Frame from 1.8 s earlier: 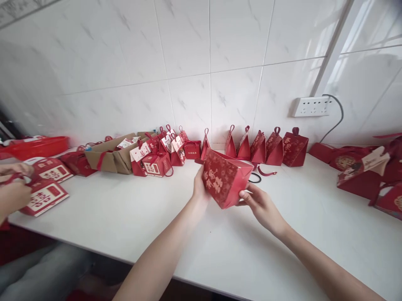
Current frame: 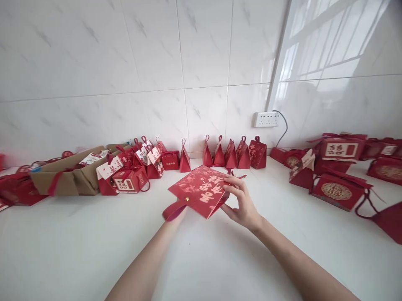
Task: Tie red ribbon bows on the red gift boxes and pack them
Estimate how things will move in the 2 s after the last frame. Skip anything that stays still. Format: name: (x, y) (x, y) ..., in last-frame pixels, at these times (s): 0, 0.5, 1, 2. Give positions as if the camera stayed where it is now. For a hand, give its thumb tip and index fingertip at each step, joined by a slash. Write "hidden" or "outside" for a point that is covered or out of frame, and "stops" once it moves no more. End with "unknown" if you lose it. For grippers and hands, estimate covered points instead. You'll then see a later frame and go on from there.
red floral triangular gift box: (201, 191) (386, 247) hidden hidden
right hand: (221, 200)/(223, 188) outside/(401, 240) unknown

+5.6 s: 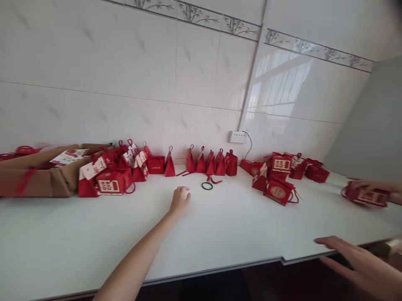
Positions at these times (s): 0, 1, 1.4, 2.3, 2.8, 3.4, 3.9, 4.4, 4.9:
red gift box with ribbon bow and cream label: (114, 183) (115, 181) (122, 184) (197, 192) stops
left hand: (188, 197)/(192, 194) (122, 186)/(94, 184) (130, 191)/(106, 184) (173, 182)/(179, 185) (189, 192)/(188, 194) (195, 199)/(191, 200) (194, 192)/(193, 203) (194, 198)/(198, 207) (193, 202)/(195, 213)
right hand: (299, 249)/(291, 242) (194, 206)/(192, 213) (193, 207)/(193, 211) (202, 194)/(205, 180) stops

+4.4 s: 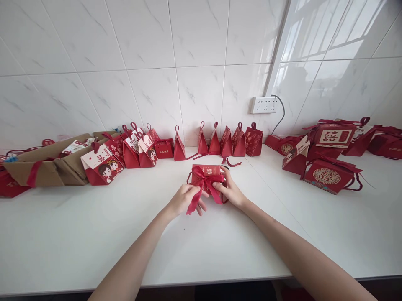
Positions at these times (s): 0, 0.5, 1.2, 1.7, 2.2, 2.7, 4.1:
left hand: (203, 187)/(209, 197) (201, 192)/(205, 205) (192, 207)/(190, 218) (185, 200)/(181, 199) (195, 177)/(193, 175) (194, 178)/(190, 185) (189, 177)/(188, 187)
right hand: (213, 182)/(217, 164) (213, 182)/(217, 165) (212, 182)/(217, 164) (212, 183)/(217, 165) (211, 185)/(215, 166) (211, 185)/(221, 173) (217, 176)/(219, 183)

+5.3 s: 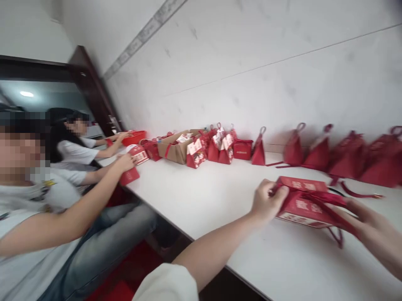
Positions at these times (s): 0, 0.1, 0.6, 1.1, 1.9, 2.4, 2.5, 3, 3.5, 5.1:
red gift box with ribbon bow and cream label: (304, 202) (298, 202) (296, 201) (363, 183) (304, 194) (308, 194) (306, 192) (308, 191) (318, 185) (309, 188)
left hand: (284, 187)/(279, 197) (283, 185)/(279, 194) (267, 178)/(265, 186) (270, 181)/(267, 189) (264, 171)/(271, 183) (279, 180)/(281, 199) (279, 178)/(282, 198) (293, 192)/(288, 205) (297, 197)/(290, 210) (304, 205)/(300, 215)

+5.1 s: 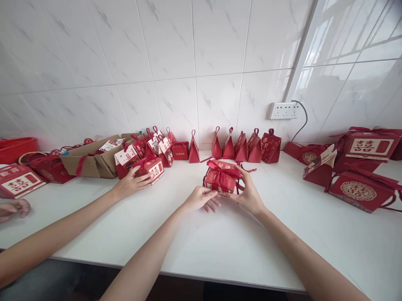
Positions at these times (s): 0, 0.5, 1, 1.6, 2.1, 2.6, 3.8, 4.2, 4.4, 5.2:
red gift box with ribbon bow and cream label: (222, 177) (229, 171) (225, 175) (220, 181) (218, 181) (217, 182) (215, 188) (218, 191) stops
right hand: (222, 193)/(233, 166) (229, 185)/(240, 162) unknown

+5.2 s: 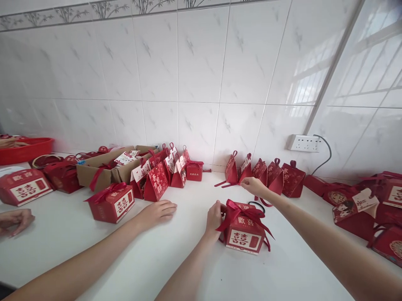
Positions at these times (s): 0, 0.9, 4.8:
red triangular gift box with loop: (231, 171) (231, 171) (222, 180)
left hand: (158, 190)/(158, 195) (219, 199)/(229, 212) unknown
right hand: (242, 183)/(239, 187) (249, 209)/(249, 209) (229, 164)/(226, 167)

